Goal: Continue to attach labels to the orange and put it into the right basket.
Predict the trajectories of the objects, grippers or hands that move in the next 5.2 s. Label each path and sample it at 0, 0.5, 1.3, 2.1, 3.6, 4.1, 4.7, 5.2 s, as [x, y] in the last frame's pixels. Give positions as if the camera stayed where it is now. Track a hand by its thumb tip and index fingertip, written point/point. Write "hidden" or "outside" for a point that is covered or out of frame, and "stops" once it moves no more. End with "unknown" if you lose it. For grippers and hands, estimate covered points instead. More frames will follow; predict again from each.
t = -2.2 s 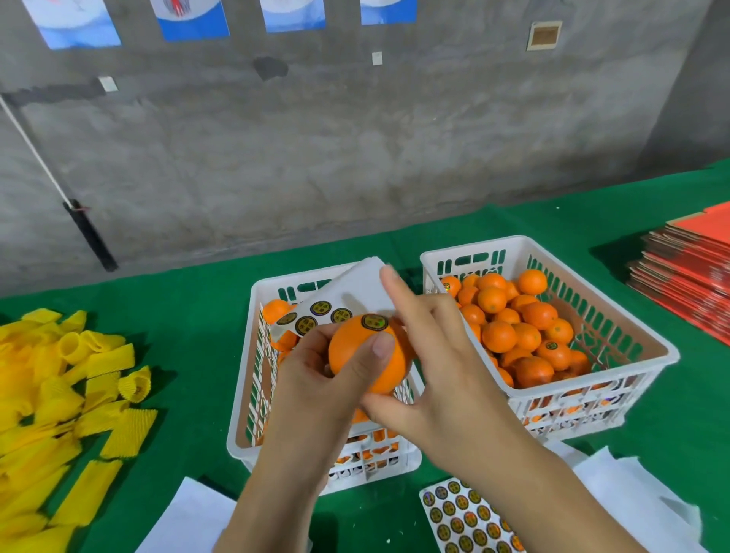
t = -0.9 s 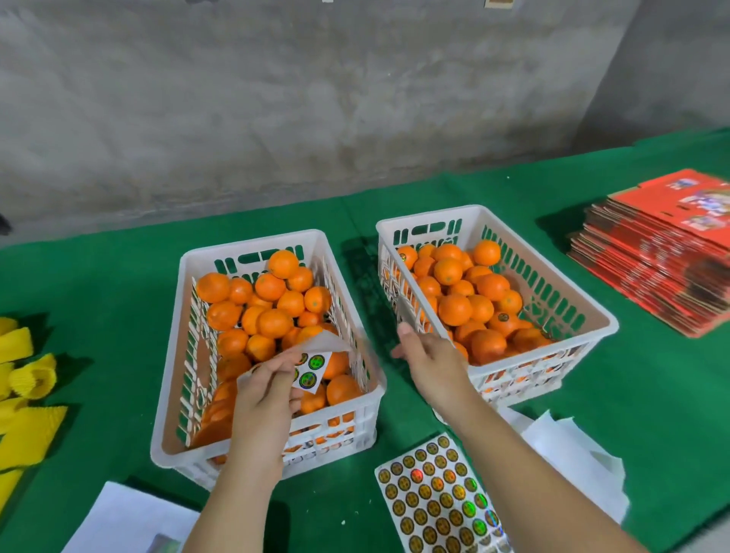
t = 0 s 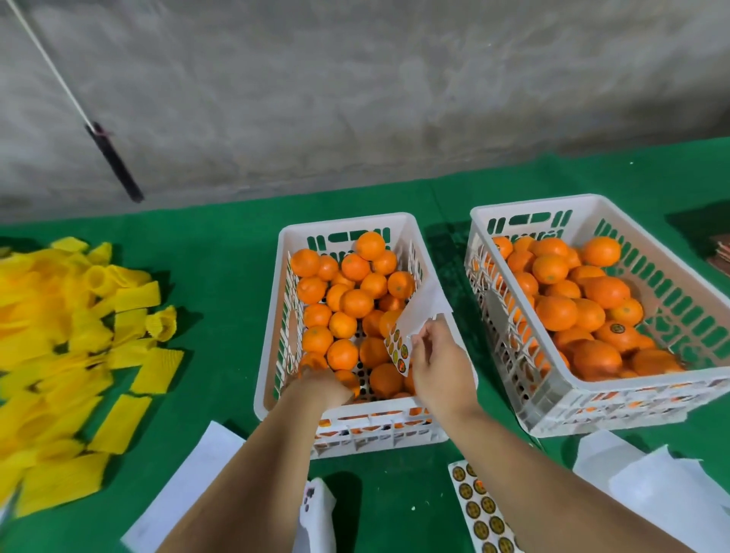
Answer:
white sticker sheet: [415, 322] [411, 327] [429, 295] [478, 273] [479, 316] [490, 328] [435, 329] [473, 322]
orange: hidden hidden [349, 378] [394, 410] [390, 425] [388, 424] [368, 428] [402, 403]
left hand: [352, 389]/[337, 387] [325, 387]/[300, 363] [347, 377]/[355, 308] [400, 413]/[432, 344] [406, 445]/[427, 354] [389, 420]/[429, 358] [357, 413]/[437, 374] [360, 376]/[408, 338]
right hand: [417, 336]/[423, 345] [420, 335]/[427, 346] [500, 341]/[479, 363] [448, 376]/[434, 341] [479, 383]/[471, 351] [483, 381]/[485, 362] [476, 389]/[449, 366] [443, 429]/[423, 406]

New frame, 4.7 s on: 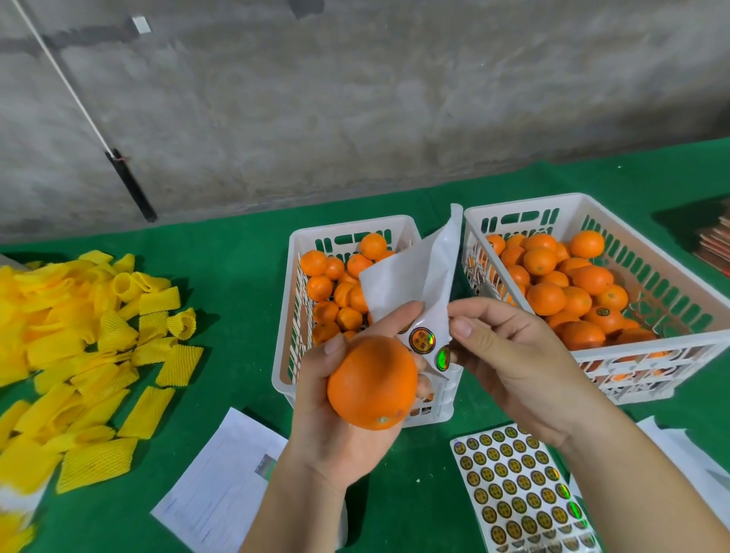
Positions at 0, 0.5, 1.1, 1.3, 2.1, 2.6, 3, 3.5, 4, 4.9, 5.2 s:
white sticker sheet: [420, 279] [448, 270] [425, 281] [416, 287] [429, 305] [411, 287] [399, 304] [417, 295] [429, 295] [395, 314] [386, 313]
orange: [372, 382] [400, 360] [401, 352] [398, 361] [562, 278] [611, 320] stops
orange: hidden hidden hidden hidden hidden hidden hidden hidden [335, 317] [377, 367] [386, 361]
left hand: [360, 330]/[424, 319] [361, 299]/[402, 296] [375, 301]/[399, 309] [371, 308]/[395, 308] [395, 322]/[404, 303] [384, 317]/[390, 302] [356, 310]/[356, 298] [360, 319]/[373, 282] [316, 306]/[334, 307] [401, 390]/[391, 339] [408, 381]/[394, 325]
right hand: [452, 322]/[435, 315] [423, 338]/[408, 321] [393, 395]/[398, 290] [389, 402]/[389, 304] [550, 268]/[569, 268] [453, 284]/[437, 278] [416, 298]/[415, 297] [424, 290]/[432, 307] [443, 291]/[440, 283] [413, 353]/[401, 327] [411, 350]/[402, 321]

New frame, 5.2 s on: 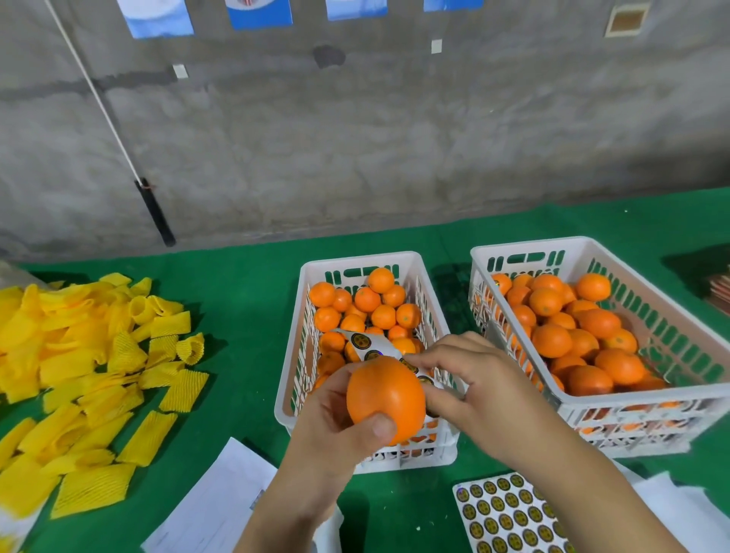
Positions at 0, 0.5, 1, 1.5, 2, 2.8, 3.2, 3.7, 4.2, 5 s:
white sticker sheet: [388, 351] [435, 377] [430, 374] [351, 342] [468, 333] [400, 353] [419, 357] [420, 329] [415, 337] [429, 347]
orange: [386, 399] [404, 399] [421, 424] [385, 369] [382, 365] [486, 349] hidden hidden hidden hidden
round holographic sticker: hidden [422, 351] [452, 388] [405, 370] hidden hidden hidden hidden hidden hidden
left hand: [405, 420]/[396, 363] [431, 431]/[408, 352] [442, 468]/[428, 366] [422, 392]/[398, 346] [404, 366]/[405, 350] [362, 367]/[369, 355] [377, 372]/[380, 358] [364, 384]/[359, 355] [318, 414]/[328, 375] [392, 375]/[389, 359]
right hand: [411, 389]/[404, 359] [426, 347]/[418, 358] [440, 355]/[445, 383] [422, 380]/[409, 361] [377, 410]/[382, 331] [477, 374]/[487, 323] [496, 344]/[502, 378] [427, 348]/[424, 356] [420, 353]/[420, 357] [438, 362]/[429, 356]

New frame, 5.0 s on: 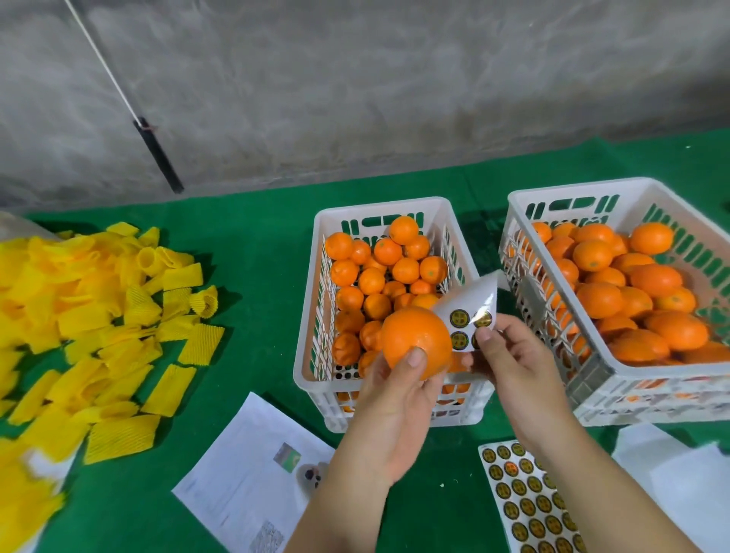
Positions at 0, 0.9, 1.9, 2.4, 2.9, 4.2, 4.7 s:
white sticker sheet: [470, 312] [460, 315] [496, 323] [515, 396] [477, 346] [484, 330] [506, 357]
orange: [415, 342] [434, 364] [429, 335] [433, 353] [459, 361] [461, 372] [648, 291]
round holographic sticker: hidden hidden [477, 376] [476, 390] [486, 413] [489, 402] [699, 300]
left hand: [435, 354]/[422, 325] [520, 471]/[448, 355] [499, 396]/[439, 327] [435, 357]/[467, 341] [464, 373]/[481, 344] [439, 345]/[464, 340] [449, 354]/[461, 332]
right hand: [480, 330]/[470, 323] [496, 384]/[494, 367] [493, 377]/[488, 358] [495, 422]/[478, 359] [489, 377]/[470, 353] [452, 450]/[457, 353] [648, 292]/[689, 273]

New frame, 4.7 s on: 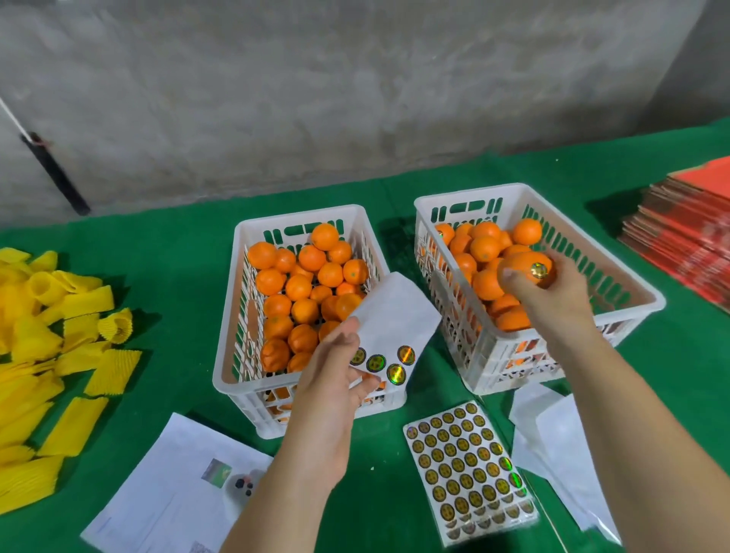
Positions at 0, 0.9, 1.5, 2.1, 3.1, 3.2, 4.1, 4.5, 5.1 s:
white sticker sheet: [394, 327] [348, 298] [359, 306] [358, 307] [362, 279] [358, 265] [392, 199] [390, 217] [400, 227]
orange: [526, 274] [577, 294] stops
orange: hidden hidden hidden hidden [318, 338] [319, 334] [336, 323] [328, 323] [339, 332]
round holographic sticker: hidden hidden hidden hidden hidden hidden hidden [378, 287] [365, 302]
left hand: [347, 332]/[356, 311] [324, 330]/[314, 300] [294, 376]/[310, 352] [304, 362]/[298, 349] [331, 316]/[333, 294] [340, 319]/[330, 291] [399, 349]/[317, 269] [379, 358]/[315, 279] [390, 360]/[328, 287]
right hand: [504, 268]/[532, 251] [373, 297]/[377, 272] [368, 308]/[361, 298] [374, 303]/[362, 294] [382, 281]/[388, 273] [376, 289]/[387, 288] [369, 250]/[367, 221] [382, 277]/[351, 263] [381, 300]/[351, 259]

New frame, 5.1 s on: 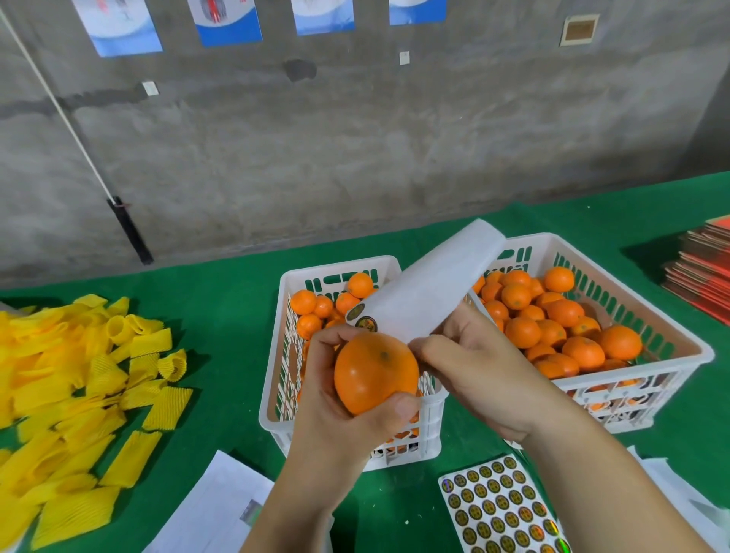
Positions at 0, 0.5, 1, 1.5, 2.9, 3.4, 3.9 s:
white sticker sheet: [427, 285] [392, 290] [376, 316] [446, 312] [428, 316] [425, 314] [422, 316]
orange: [375, 374] [353, 365] [370, 381] [445, 356] [593, 313] stops
orange: hidden hidden hidden hidden [384, 344] [379, 356] [340, 354]
round holographic sticker: [398, 348] [389, 359] hidden hidden hidden hidden hidden
left hand: [419, 397]/[367, 335] [361, 360]/[343, 323] [372, 359]/[396, 350] [419, 343]/[445, 329] [366, 380]/[364, 369] [372, 374]/[382, 343] [330, 337]/[345, 347]
right hand: [412, 346]/[386, 311] [399, 355]/[393, 347] [378, 434]/[383, 342] [448, 386]/[466, 320] [420, 337]/[424, 355] [418, 338]/[421, 350] [425, 338]/[421, 349]

